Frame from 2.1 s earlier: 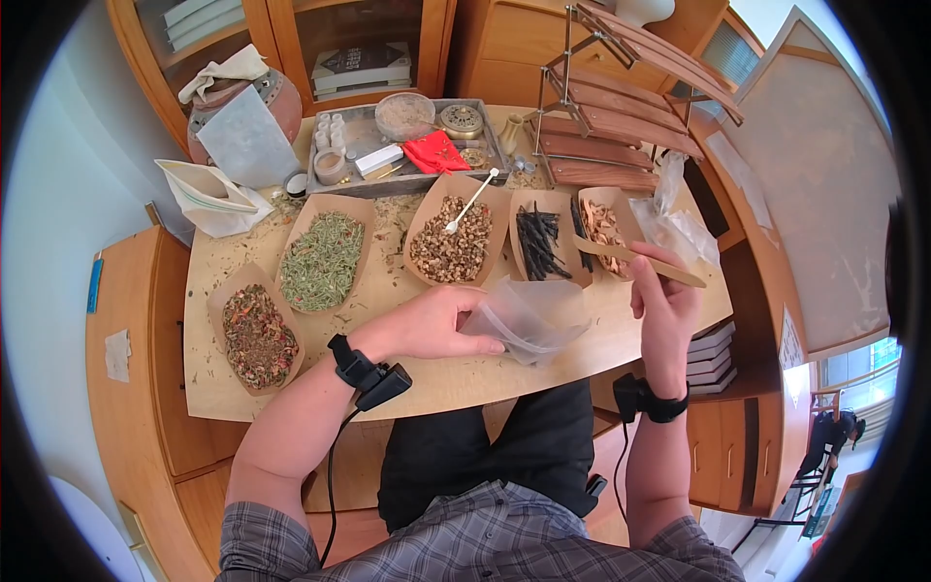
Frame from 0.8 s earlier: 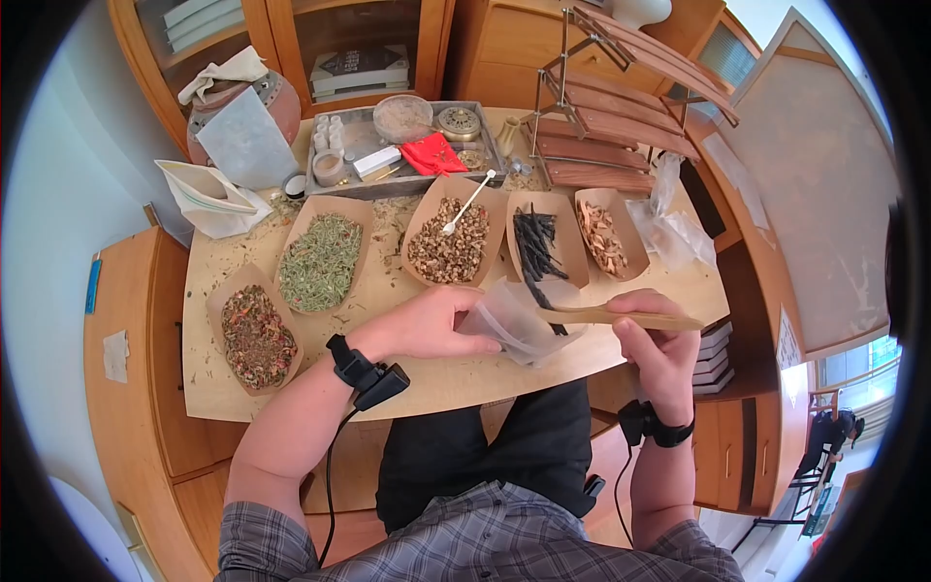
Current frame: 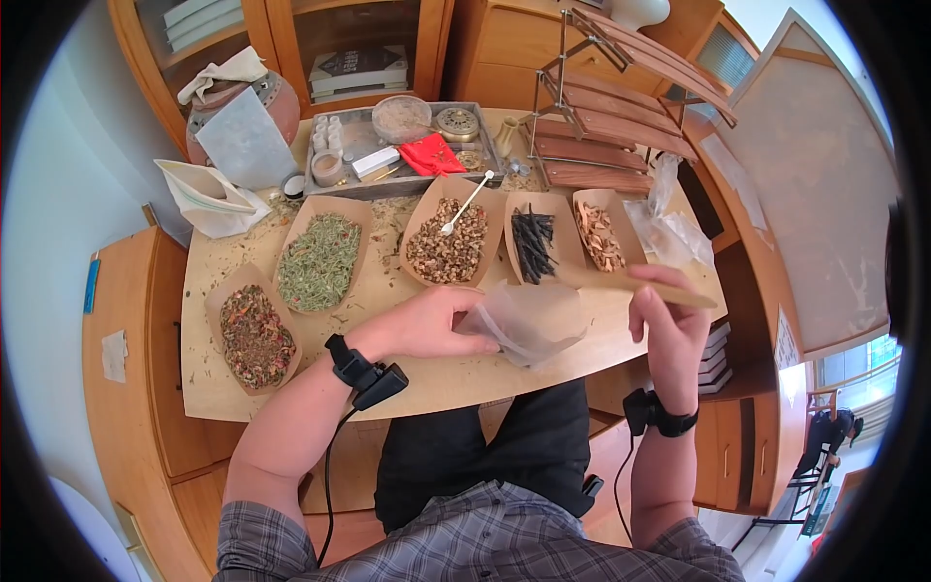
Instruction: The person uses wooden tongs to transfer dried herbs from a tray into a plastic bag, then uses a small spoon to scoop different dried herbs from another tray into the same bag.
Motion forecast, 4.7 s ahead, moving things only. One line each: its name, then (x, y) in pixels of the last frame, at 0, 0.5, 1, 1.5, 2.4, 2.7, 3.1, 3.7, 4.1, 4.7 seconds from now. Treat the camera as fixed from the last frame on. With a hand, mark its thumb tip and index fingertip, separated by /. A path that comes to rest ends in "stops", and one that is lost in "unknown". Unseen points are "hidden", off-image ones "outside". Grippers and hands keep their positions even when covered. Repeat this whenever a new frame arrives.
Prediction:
wooden tongs: (640, 285) (595, 257) (587, 260) (590, 257) (584, 263) (582, 262) (582, 262) (582, 263) (585, 265) (636, 276)
right hand: (636, 292)/(632, 273) (589, 260)/(587, 246) (577, 263)/(576, 248) (580, 260)/(580, 248) (576, 265)/(576, 253) (575, 265)/(575, 253) (575, 265)/(575, 254) (574, 265)/(574, 256) (576, 266)/(577, 254) (634, 282)/(631, 263)

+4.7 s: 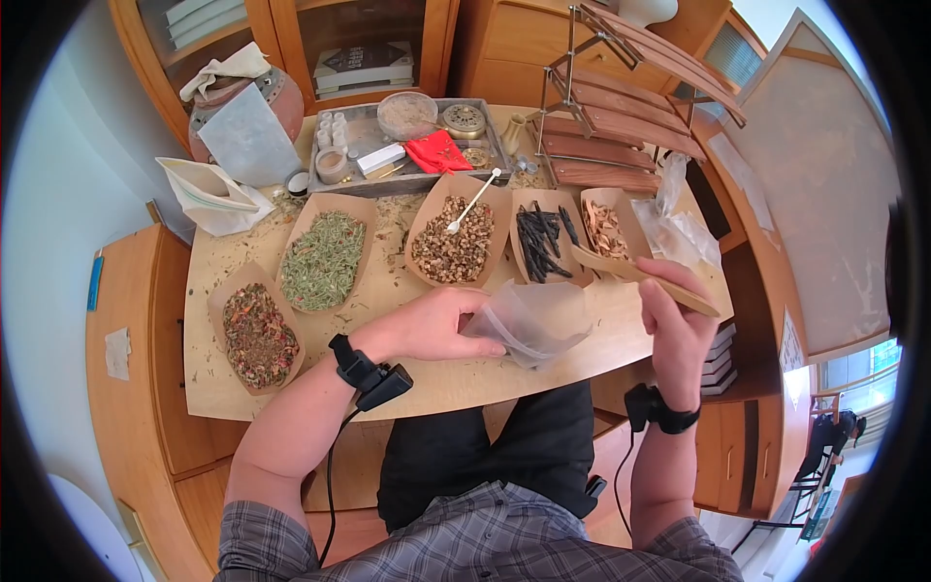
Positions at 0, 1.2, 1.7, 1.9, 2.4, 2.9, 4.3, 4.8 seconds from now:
wooden tongs: (644, 278) (606, 260) (636, 283) (653, 315) (663, 310) (611, 311) (580, 308) (581, 309)
black dried herb stick: hidden hidden (563, 244) (567, 263) hidden hidden hidden hidden
right hand: (643, 284)/(640, 264) (588, 262)/(589, 248) (637, 295)/(636, 273) (650, 328)/(649, 303) (657, 323)/(654, 304) (593, 304)/(592, 290) (574, 312)/(583, 294) (573, 312)/(583, 294)

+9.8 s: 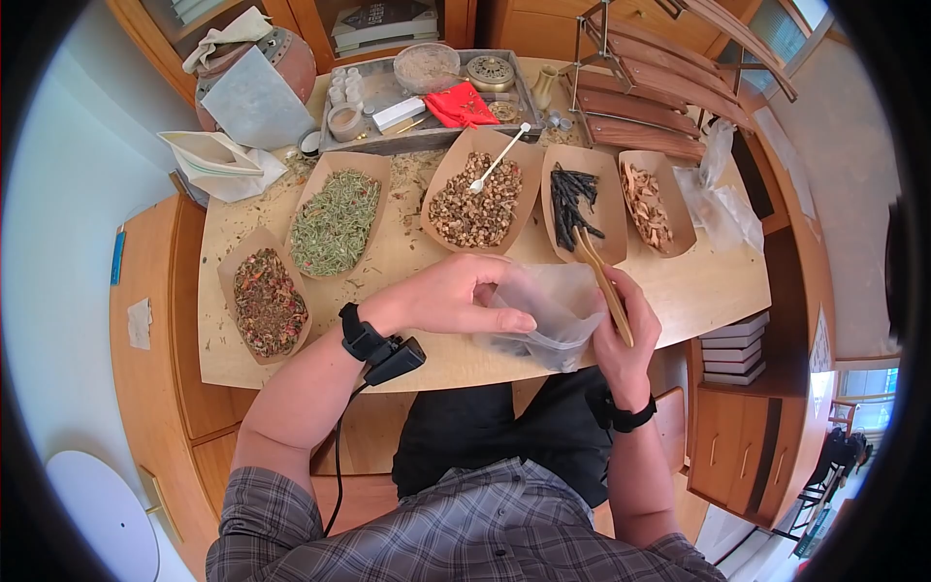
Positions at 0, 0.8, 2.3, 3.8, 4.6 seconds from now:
large translucent zip bag: (545, 314) (546, 315) (550, 314) (553, 314) (568, 354)

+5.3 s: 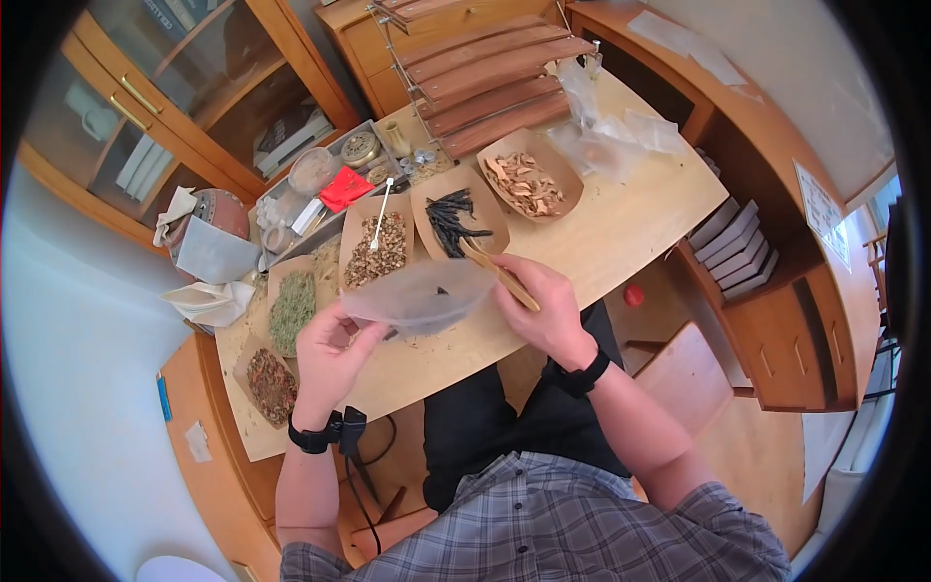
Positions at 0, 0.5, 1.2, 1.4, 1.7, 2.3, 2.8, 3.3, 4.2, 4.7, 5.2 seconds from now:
wooden tongs: (499, 274) (504, 277) (501, 278) (501, 276) (520, 253) (518, 252) (504, 265) (507, 265) (497, 265) stops
large translucent zip bag: (419, 297) (408, 270) (401, 322) (406, 320) (407, 318) (408, 319) (410, 315) (416, 310) (413, 321) stops
left hand: (381, 330)/(378, 311) (383, 310)/(373, 293) (399, 365)/(383, 346) (403, 364)/(387, 343) (403, 362)/(390, 344) (392, 361)/(387, 351) (393, 349)/(389, 343) (401, 353)/(395, 345) (397, 361)/(394, 357) (397, 362)/(391, 355) (390, 368)/(386, 364)
right hand: (496, 282)/(500, 260) (499, 282)/(503, 257) (493, 285)/(492, 261) (494, 287)/(487, 264) (505, 277)/(507, 237) (503, 277)/(510, 238) (491, 288)/(494, 247) (482, 304)/(489, 254) (674, 341)/(685, 336) (638, 433)/(660, 421) (680, 337)/(687, 342)

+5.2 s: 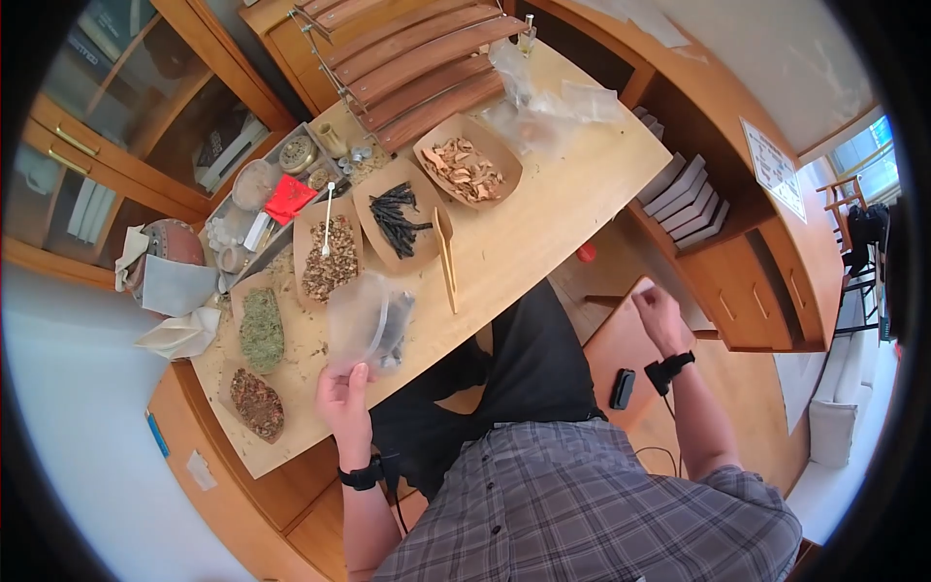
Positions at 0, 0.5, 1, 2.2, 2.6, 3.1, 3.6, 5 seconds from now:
large translucent zip bag: (370, 323) (438, 427) (462, 371) (513, 75) stops
small clear bag with brown herb slices: (535, 131) (535, 131) (535, 131) (535, 131) (551, 138) (551, 184) stops
small empty clear bag: (592, 103) (592, 103) (592, 103) (592, 103) (592, 103) (585, 102) (609, 98) (348, 393)
left hand: (362, 369)/(357, 366) (408, 458)/(397, 448) (392, 389)/(385, 378) (377, 364)/(367, 362) (377, 365)/(368, 362) (375, 365)/(367, 363) (371, 367)/(361, 364) (378, 422)/(349, 354)
right hand: (635, 297)/(642, 300) (485, 403)/(468, 352) (524, 369)/(523, 357) (566, 131)/(567, 124) (570, 128)/(575, 127) (591, 122)/(604, 93) (621, 121)/(624, 121) (371, 407)/(322, 363)

